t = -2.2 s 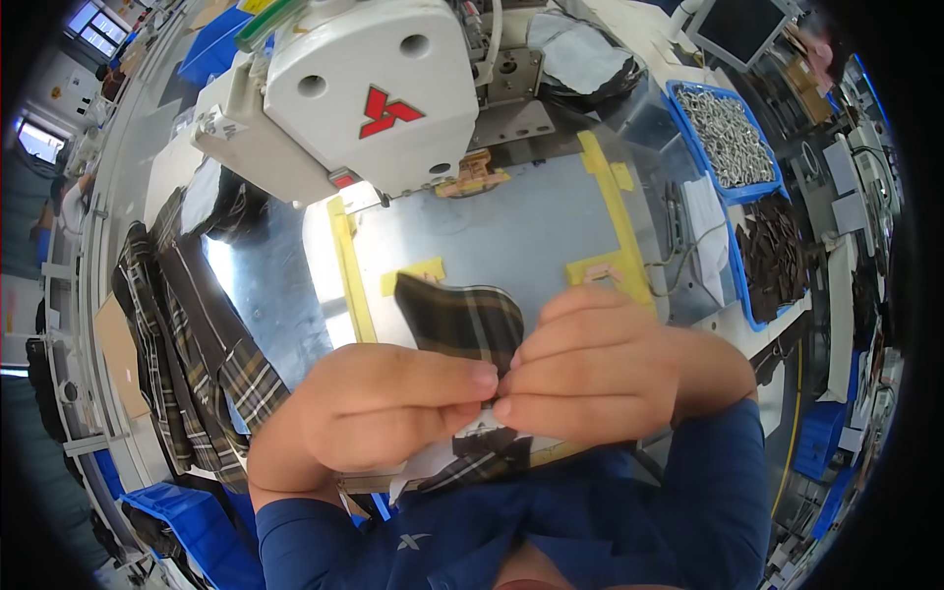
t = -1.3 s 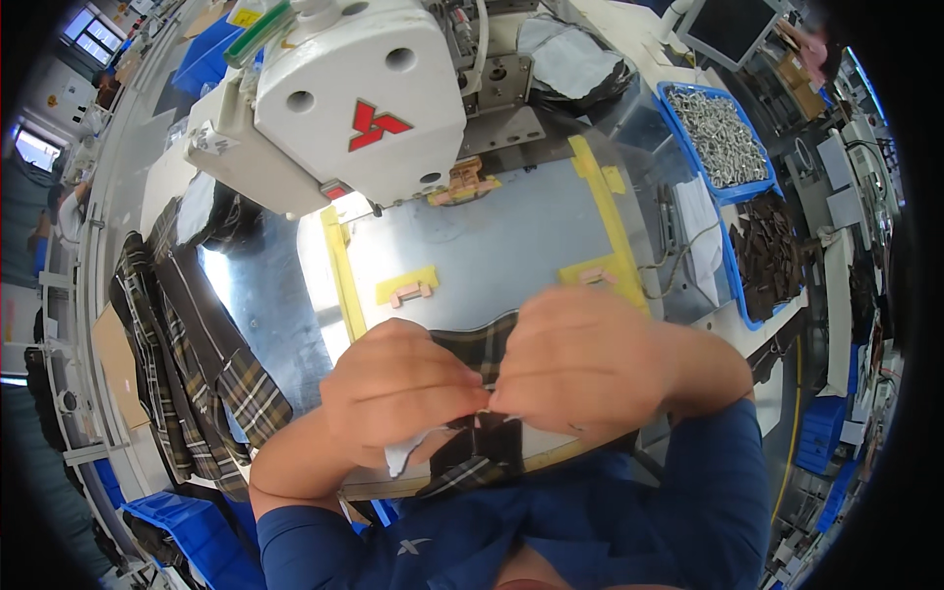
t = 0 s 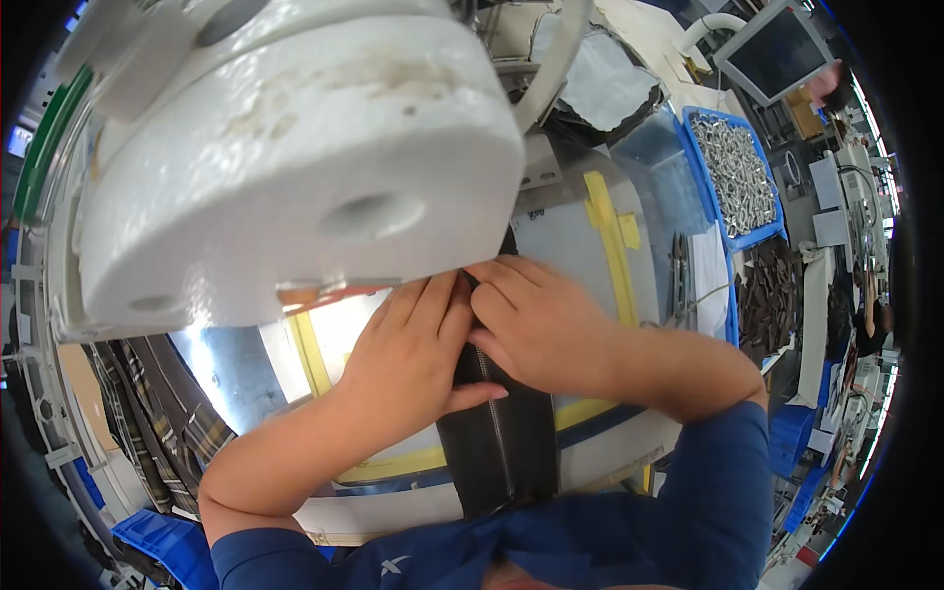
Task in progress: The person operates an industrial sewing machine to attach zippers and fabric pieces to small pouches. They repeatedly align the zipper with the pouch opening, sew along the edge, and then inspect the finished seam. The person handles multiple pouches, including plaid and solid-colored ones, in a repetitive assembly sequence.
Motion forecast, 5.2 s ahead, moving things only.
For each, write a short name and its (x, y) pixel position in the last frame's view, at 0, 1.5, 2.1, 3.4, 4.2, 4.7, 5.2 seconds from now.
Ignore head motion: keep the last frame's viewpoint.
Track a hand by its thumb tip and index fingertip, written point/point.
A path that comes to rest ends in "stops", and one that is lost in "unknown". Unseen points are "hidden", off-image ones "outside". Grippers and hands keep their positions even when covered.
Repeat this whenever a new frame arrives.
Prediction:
left hand: (493, 393)/(465, 289) (469, 382)/(445, 281) (472, 378)/(444, 278) (494, 396)/(482, 323) (494, 404)/(481, 336) (480, 363)/(454, 299) (470, 361)/(452, 289)
right hand: (475, 334)/(474, 289) (743, 211)/(746, 208) (732, 222)/(733, 219) (510, 272)/(505, 255) (485, 300)/(472, 275) (482, 300)/(469, 277) (488, 305)/(476, 283)

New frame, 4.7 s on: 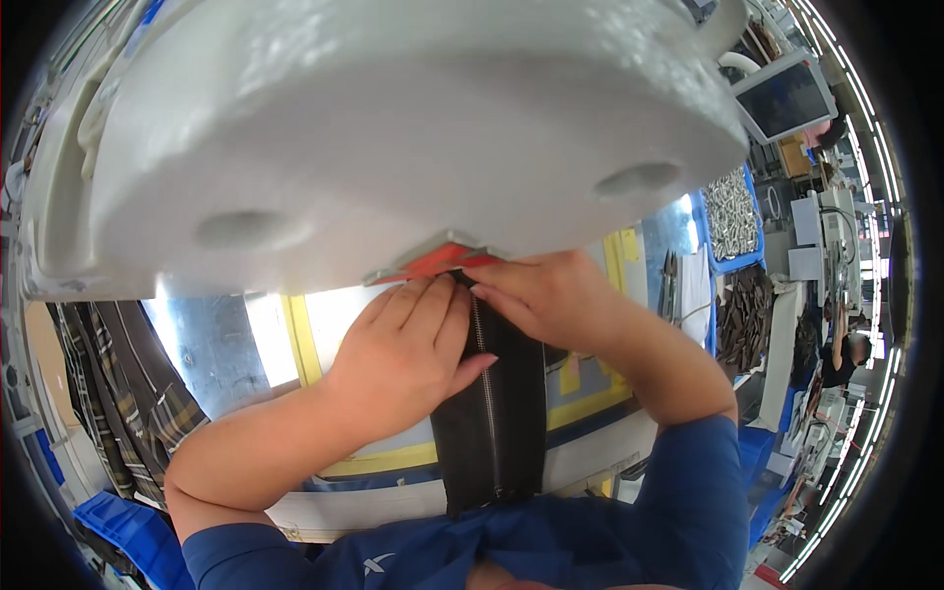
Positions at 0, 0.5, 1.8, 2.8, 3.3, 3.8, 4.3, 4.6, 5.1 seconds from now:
dark zippered panel with plaid fabric: (490, 383) (492, 384) (452, 396) (459, 385) (482, 377) (482, 378) (491, 390) stops
left hand: (477, 360)/(460, 294) (466, 357)/(457, 283) (445, 361)/(411, 289) (446, 363)/(421, 276) (459, 361)/(447, 277) (464, 367)/(459, 294) (474, 369)/(470, 296) (477, 372)/(466, 287) (475, 376)/(468, 286)
right hand: (486, 297)/(475, 273) (491, 302)/(481, 280) (446, 310)/(442, 279) (454, 316)/(443, 272) (645, 200)/(639, 183) (704, 221)/(708, 223) (506, 272)/(494, 263) (493, 282)/(483, 271) (483, 252)/(487, 249)

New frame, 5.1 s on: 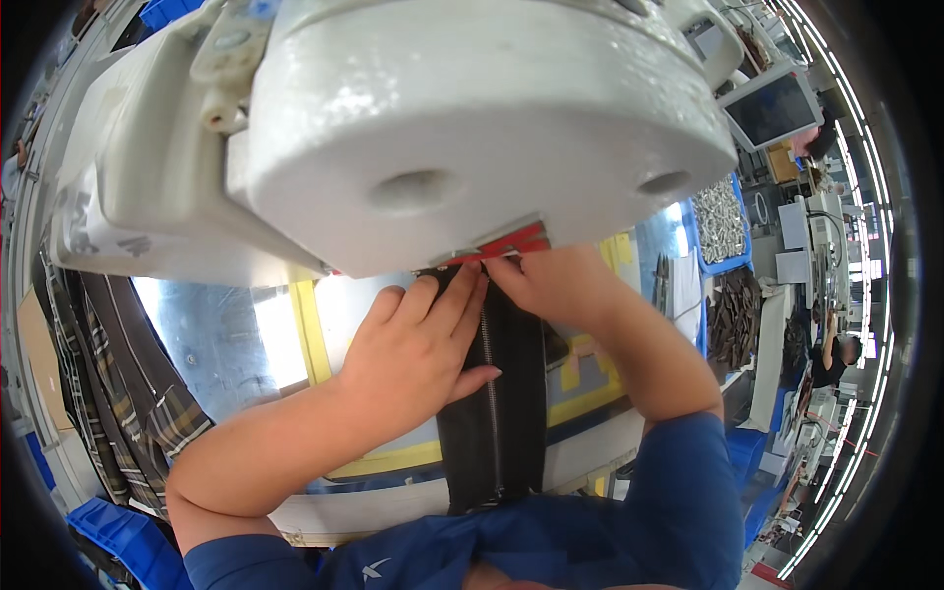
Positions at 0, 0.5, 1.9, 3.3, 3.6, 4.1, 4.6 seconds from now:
dark zippered panel with plaid fabric: (493, 386) (493, 387) (462, 384) stops
left hand: (480, 375)/(473, 287) (479, 368)/(475, 278) (450, 338)/(431, 278) (469, 393)/(424, 270) stops
right hand: (489, 255)/(491, 252) (510, 298)/(489, 261) (475, 289)/(468, 275) (445, 358)/(457, 264) (450, 351)/(454, 256) (442, 356)/(455, 257) (440, 358)/(455, 258)

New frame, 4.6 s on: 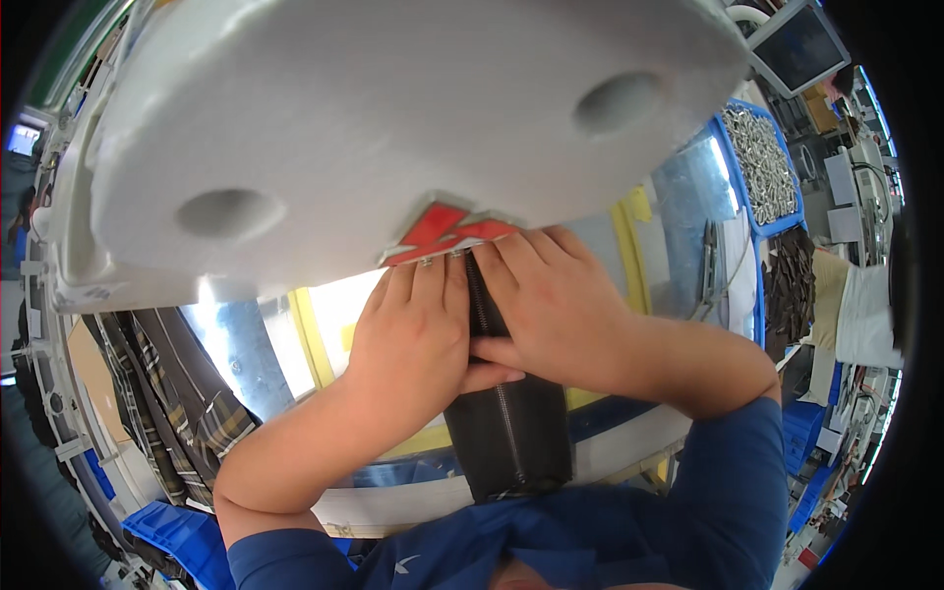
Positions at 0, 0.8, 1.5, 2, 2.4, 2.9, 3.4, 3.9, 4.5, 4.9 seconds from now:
dark zippered panel with plaid fabric: (499, 372) (495, 371) (515, 438) (511, 393) stops
small dark pouch piece with grey lining: hidden (143, 223) (490, 360) (487, 356) (487, 366) (484, 371) (483, 372) (482, 374) (481, 356) (477, 315)
left hand: (506, 379)/(452, 252) (251, 261)/(230, 230) (509, 450)/(503, 418) (431, 299)/(430, 289) (438, 312)/(439, 295) (451, 313)/(449, 299) (450, 315)/(451, 302) (448, 317)/(449, 304) (428, 292)/(422, 280) (400, 261)/(391, 236)
right hand: (479, 347)/(485, 242) (472, 339)/(484, 229) (485, 320)/(469, 260) (494, 305)/(490, 282) (492, 304)/(489, 290) (493, 312)/(488, 301) (489, 313)/(487, 298) (488, 307)/(487, 298) (481, 282)/(484, 276) (479, 218)/(495, 216)

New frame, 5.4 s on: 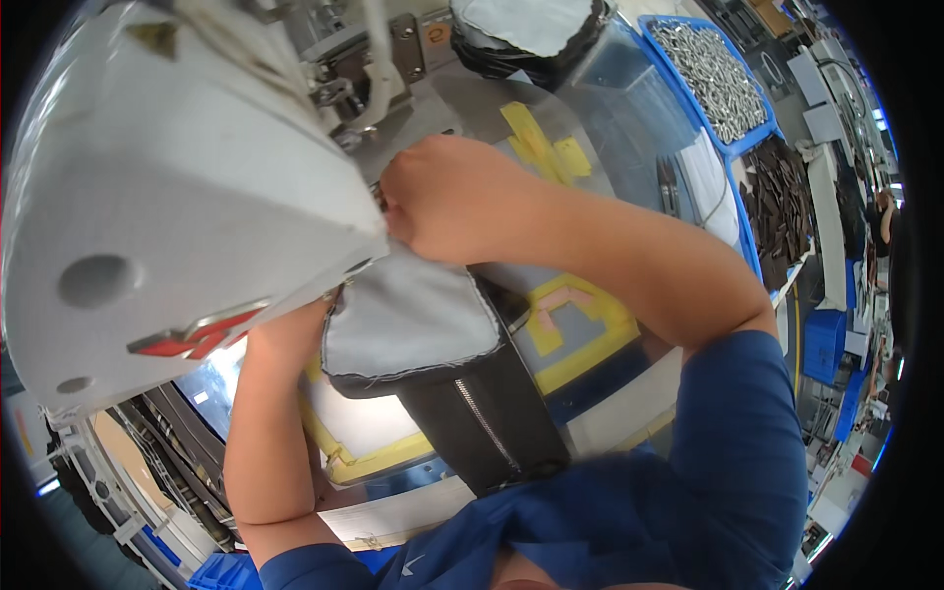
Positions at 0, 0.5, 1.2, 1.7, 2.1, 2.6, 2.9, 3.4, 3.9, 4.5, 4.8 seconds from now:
small dark pouch piece with grey lining: (410, 313) (397, 315) (413, 312) (422, 309) (423, 301) (422, 295) (432, 301) (445, 313) (419, 313) stops
left hand: (340, 270)/(324, 247) (330, 265)/(315, 247) (345, 265)/(323, 240) (346, 268)/(333, 248) (346, 268)/(334, 246) (338, 270)/(333, 244) (335, 335)/(316, 295) (423, 393)/(436, 296) (402, 390)/(407, 308) (411, 393)/(406, 308) (410, 395)/(405, 311)
right hand: (397, 223)/(415, 212) (391, 224)/(413, 212) (426, 208)/(422, 201) (413, 209)/(431, 198) (418, 209)/(438, 199) (411, 210)/(434, 201) (414, 207)/(427, 196) (418, 209)/(442, 197) (417, 208)/(421, 207) (423, 216)/(402, 208) (425, 221)/(405, 213)

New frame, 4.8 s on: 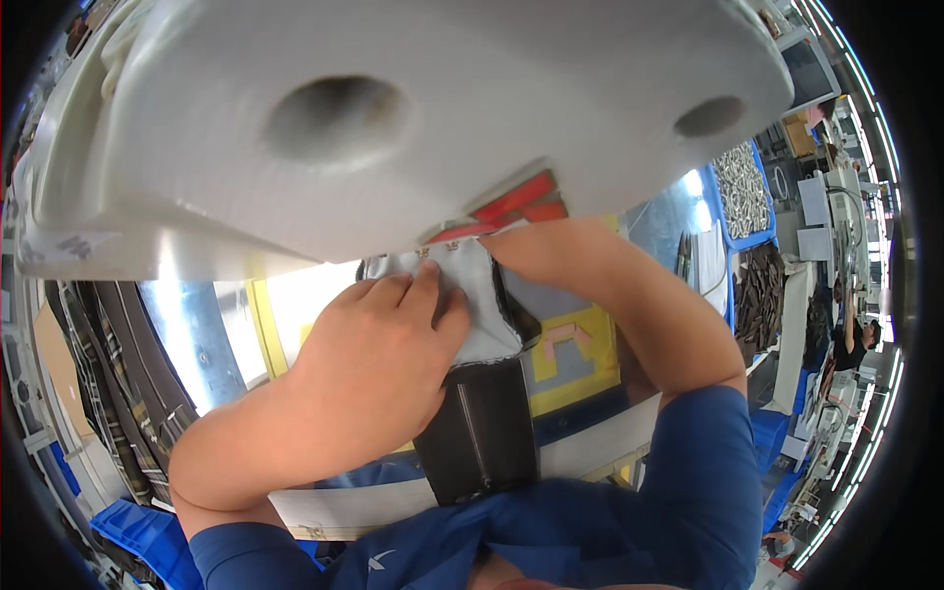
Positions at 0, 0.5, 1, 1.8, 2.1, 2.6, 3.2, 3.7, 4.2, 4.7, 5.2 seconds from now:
dark zippered panel with plaid fabric: (472, 391) (472, 391) (472, 391) (539, 413) (419, 455) (525, 549) (417, 442) (457, 370) (557, 457) (619, 383) (594, 373)
small dark pouch piece with grey lining: (450, 304) (459, 302) (473, 297) (520, 282) (156, 399) (311, 565) outside (528, 552) (562, 571) (579, 557) (573, 539)
silver zipper slider with ring: hidden hidden hidden hidden (283, 452) (390, 525) (527, 578) (513, 508) (556, 535) (572, 519) (560, 503)
left hand: (421, 384)/(447, 299) (435, 384)/(456, 299) (454, 382)/(485, 301) (490, 342)/(503, 308) (68, 412)/(59, 387) (494, 544)/(488, 519) unknown
right hand: (490, 223)/(470, 210) (487, 212)/(472, 199) (504, 205)/(500, 200) (559, 238)/(563, 215) (531, 458)/(530, 434) (614, 558)/(549, 532) (510, 519)/(474, 477) (508, 483)/(481, 434) (582, 396)/(567, 343) (634, 521)/(619, 458) (597, 496)/(570, 413)

